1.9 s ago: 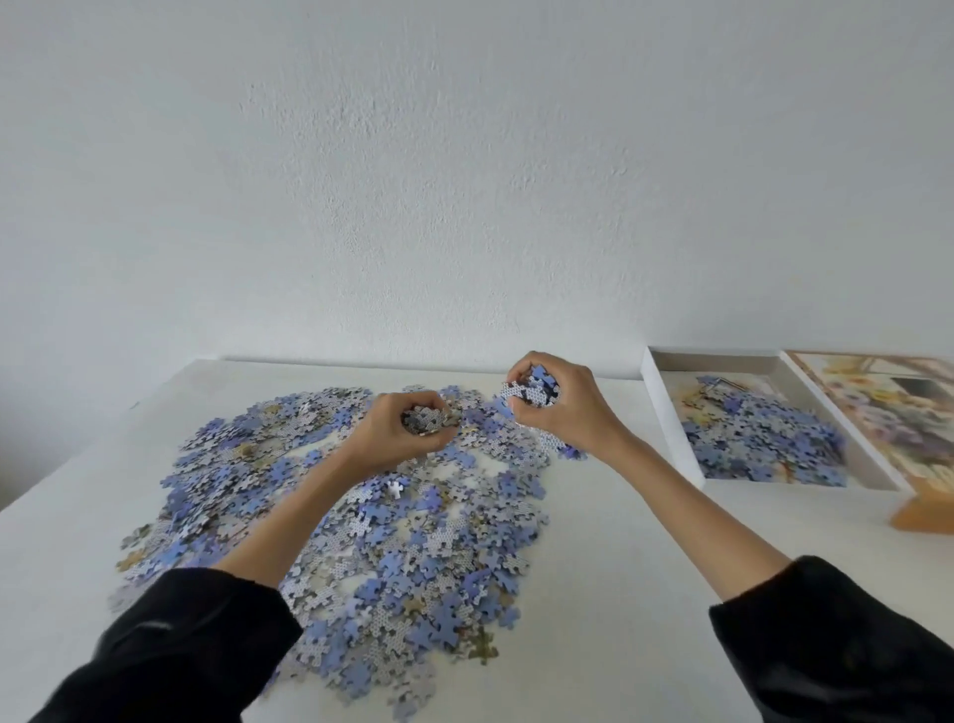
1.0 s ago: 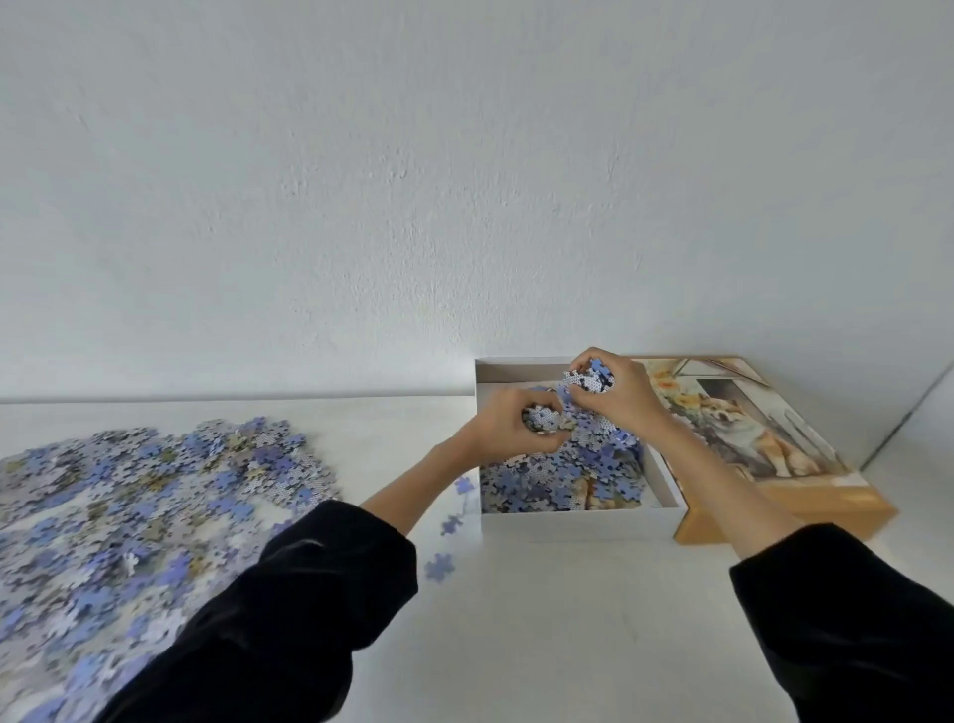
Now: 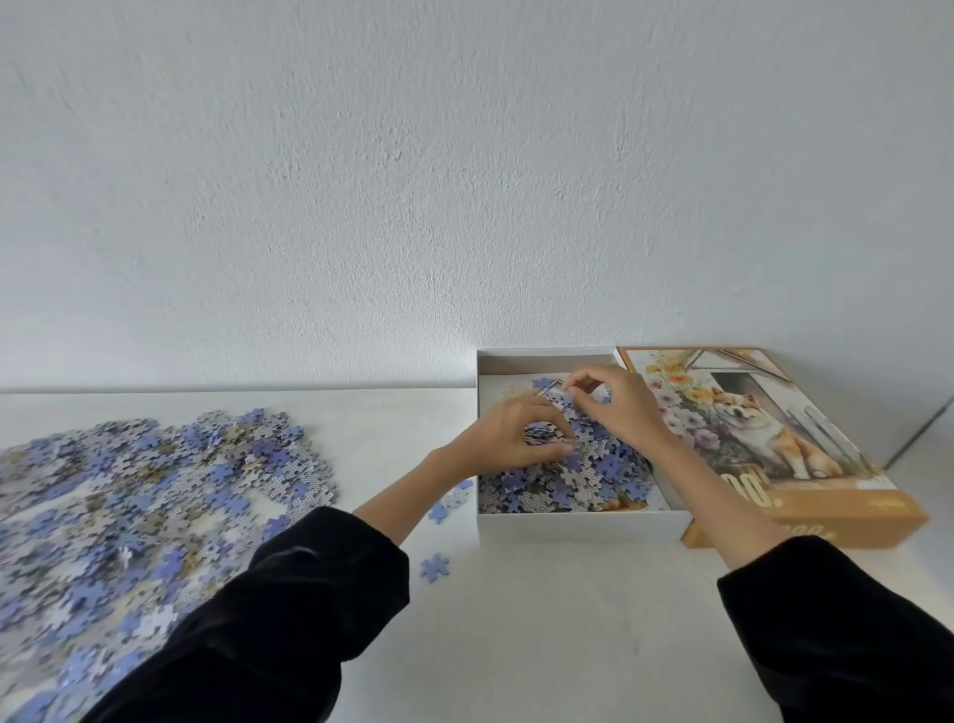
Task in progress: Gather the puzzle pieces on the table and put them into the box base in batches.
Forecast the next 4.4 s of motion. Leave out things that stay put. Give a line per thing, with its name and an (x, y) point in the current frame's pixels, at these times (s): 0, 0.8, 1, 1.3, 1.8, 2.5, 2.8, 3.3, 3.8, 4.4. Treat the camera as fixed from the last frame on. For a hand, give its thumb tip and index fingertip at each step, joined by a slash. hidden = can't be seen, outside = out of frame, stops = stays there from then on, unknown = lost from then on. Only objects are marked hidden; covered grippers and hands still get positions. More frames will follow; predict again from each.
pile of puzzle pieces: (134, 529) (134, 529) (134, 529) (134, 529) (134, 529) (134, 529) (134, 529) (134, 529) (99, 595) (80, 598)
left hand: (575, 446)/(571, 438) (336, 431)/(349, 439) (213, 467)/(223, 471) (54, 528)/(98, 501) (31, 549)/(102, 496) (31, 541)/(108, 494) (29, 542)/(104, 495) (28, 543)/(88, 503) (54, 530)/(85, 510) outside/(21, 513)
right hand: (568, 394)/(562, 391) (437, 432)/(419, 420) (389, 500)/(389, 463) (383, 521)/(419, 479) (327, 535)/(355, 499) (395, 503)/(432, 473) (399, 498)/(437, 477) (323, 541)/(360, 514) (200, 551)/(233, 517) (156, 545)/(227, 509)

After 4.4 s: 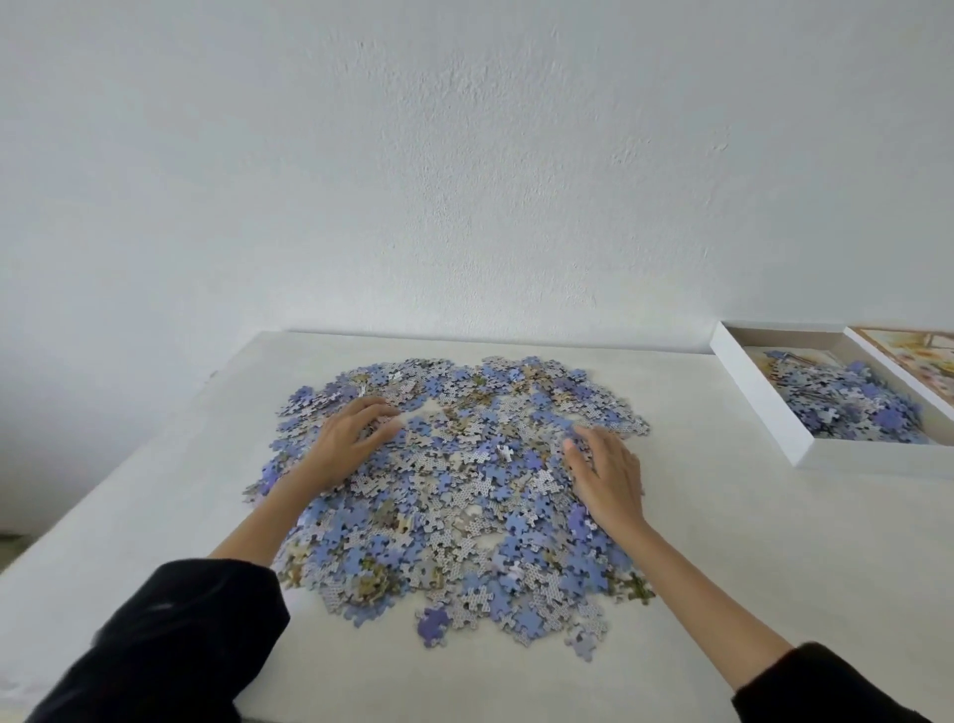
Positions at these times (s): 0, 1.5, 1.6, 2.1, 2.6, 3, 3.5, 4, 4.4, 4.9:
handful of puzzle pieces: hidden hidden hidden hidden (426, 487) (415, 473) (456, 452) (595, 410) (741, 371) (836, 359)
handful of puzzle pieces: hidden hidden hidden hidden (506, 469) (513, 452) (544, 401) (653, 353) (797, 311) (877, 339)
left hand: (401, 422)/(399, 416) (376, 549)/(381, 445) (393, 555)/(393, 446) (432, 533)/(437, 446) (446, 512)/(440, 468) (442, 484)/(433, 469) (490, 465)/(483, 454) (628, 422)/(611, 411) (763, 383)/(750, 373) (869, 367)/(856, 354)
right hand: (560, 438)/(571, 424) (562, 580)/(559, 463) (546, 579)/(550, 459) (481, 518)/(500, 429) (493, 492)/(494, 465) (499, 475)/(498, 452) (520, 418)/(522, 396) (629, 370)/(634, 351) (772, 327)/(781, 306) (853, 350)/(856, 334)

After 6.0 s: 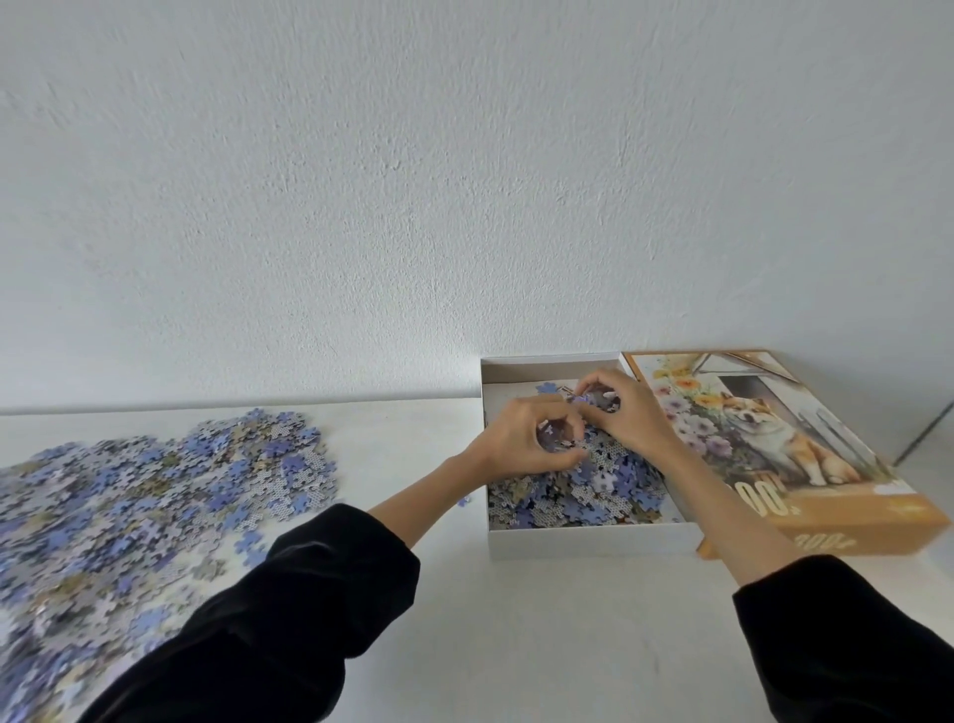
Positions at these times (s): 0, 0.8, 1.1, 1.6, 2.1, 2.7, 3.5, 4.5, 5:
pile of puzzle pieces: (134, 537) (134, 537) (134, 537) (134, 537) (98, 636) (76, 637) (115, 607) (94, 601) (37, 655)
left hand: (588, 446)/(578, 439) (529, 392)/(543, 415) (422, 389)/(441, 405) (127, 507)/(150, 491) outside/(35, 529) outside outside/(3, 441) (7, 455)/(81, 449) outside/(6, 510)
right hand: (571, 408)/(572, 398) (575, 393)/(569, 386) (489, 410)/(477, 392) (404, 506)/(423, 459) (226, 558)/(261, 502) (249, 501)/(261, 480) (267, 420)/(271, 413) (188, 446)/(195, 435) (176, 490)/(220, 466)

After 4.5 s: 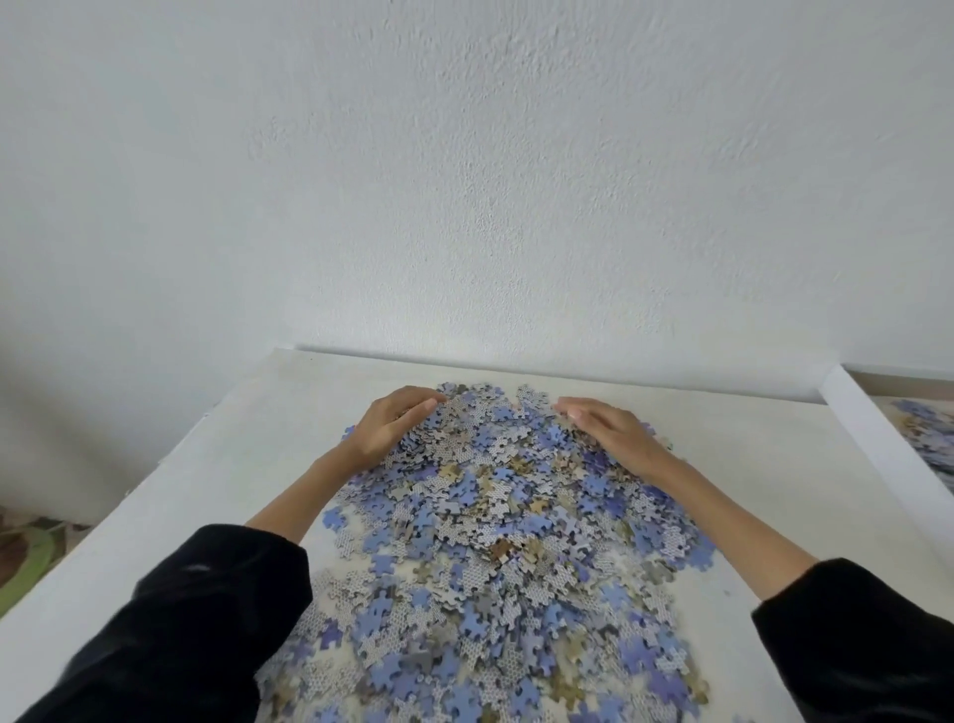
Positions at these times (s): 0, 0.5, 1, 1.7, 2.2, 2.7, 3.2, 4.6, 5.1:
handful of puzzle pieces: hidden hidden hidden (447, 565) (444, 551) (447, 502) (492, 512) outside outside
handful of puzzle pieces: hidden hidden hidden (542, 526) (540, 514) (557, 453) (603, 463) outside outside
pile of puzzle pieces: (492, 552) (490, 583) (500, 605) (499, 579) (460, 496) stops
left hand: (438, 399)/(452, 399) (419, 513)/(421, 449) (458, 652)/(459, 486) (473, 620)/(479, 536) (474, 575)/(467, 539) (483, 525)/(479, 483) (526, 527)/(532, 469) outside outside
right hand: (568, 414)/(551, 402) (622, 462)/(608, 440) (556, 659)/(534, 497) (531, 568)/(509, 502) (527, 547)/(508, 512) (528, 475)/(523, 443) (568, 483)/(568, 452) outside outside

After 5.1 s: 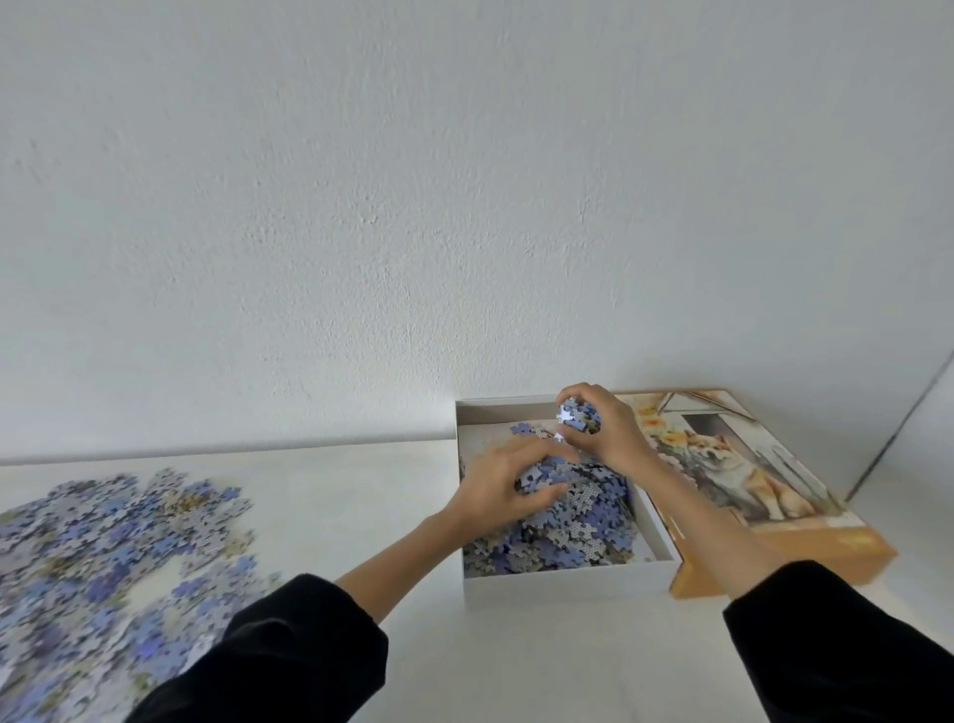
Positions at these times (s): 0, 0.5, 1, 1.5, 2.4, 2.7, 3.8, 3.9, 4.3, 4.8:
handful of puzzle pieces: (578, 416) (565, 431) hidden hidden hidden hidden hidden hidden hidden hidden
pile of puzzle pieces: (112, 581) (112, 581) (112, 581) (112, 581) (112, 581) (116, 674) (67, 665) (73, 664) (52, 647) (52, 647)
left hand: (569, 482)/(576, 452) (570, 492)/(569, 489) (543, 471)/(551, 471) (403, 478)/(420, 471) outside outside outside outside outside outside
right hand: (555, 430)/(557, 407) (546, 445)/(539, 414) (557, 434)/(543, 425) (455, 438)/(438, 418) outside/(116, 633) outside/(111, 709) outside outside outside outside

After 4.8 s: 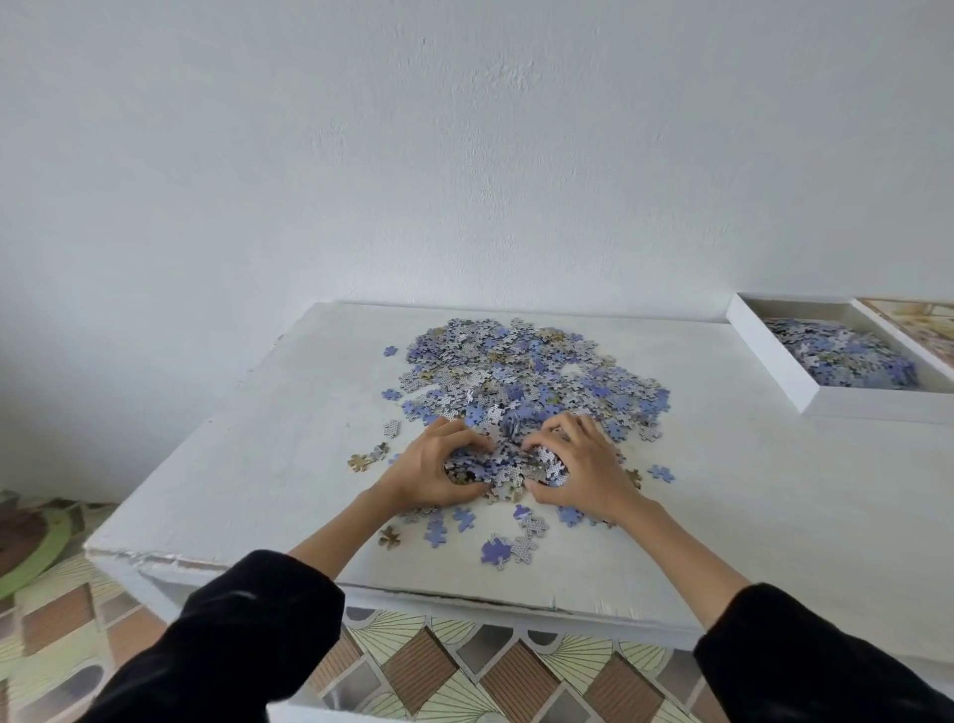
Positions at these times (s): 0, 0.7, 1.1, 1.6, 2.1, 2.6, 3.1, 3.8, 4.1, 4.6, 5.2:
handful of puzzle pieces: (471, 465) (475, 438) (502, 394) (553, 360) (713, 333) (857, 316) (834, 343) hidden hidden hidden hidden
handful of puzzle pieces: (546, 465) (560, 427) (586, 362) (634, 324) (790, 278) (894, 281) (866, 310) hidden hidden hidden hidden
left hand: (491, 482)/(492, 451) (492, 450)/(492, 427) (515, 397)/(524, 377) (570, 367)/(575, 350) (722, 339)/(734, 323) (872, 323)/(873, 312) (851, 351)/(847, 344) (843, 366)/(847, 353) (853, 349)/(854, 348) (789, 309)/(791, 307) (476, 355)/(448, 354)
right hand: (524, 481)/(524, 446) (540, 434)/(536, 422) (565, 365)/(560, 354) (612, 330)/(610, 321) (769, 283)/(768, 276) (868, 285)/(871, 275) (843, 307)/(838, 306) (864, 304)/(846, 330) (860, 306)/(841, 329) (827, 294)/(811, 291) (644, 360)/(637, 348)

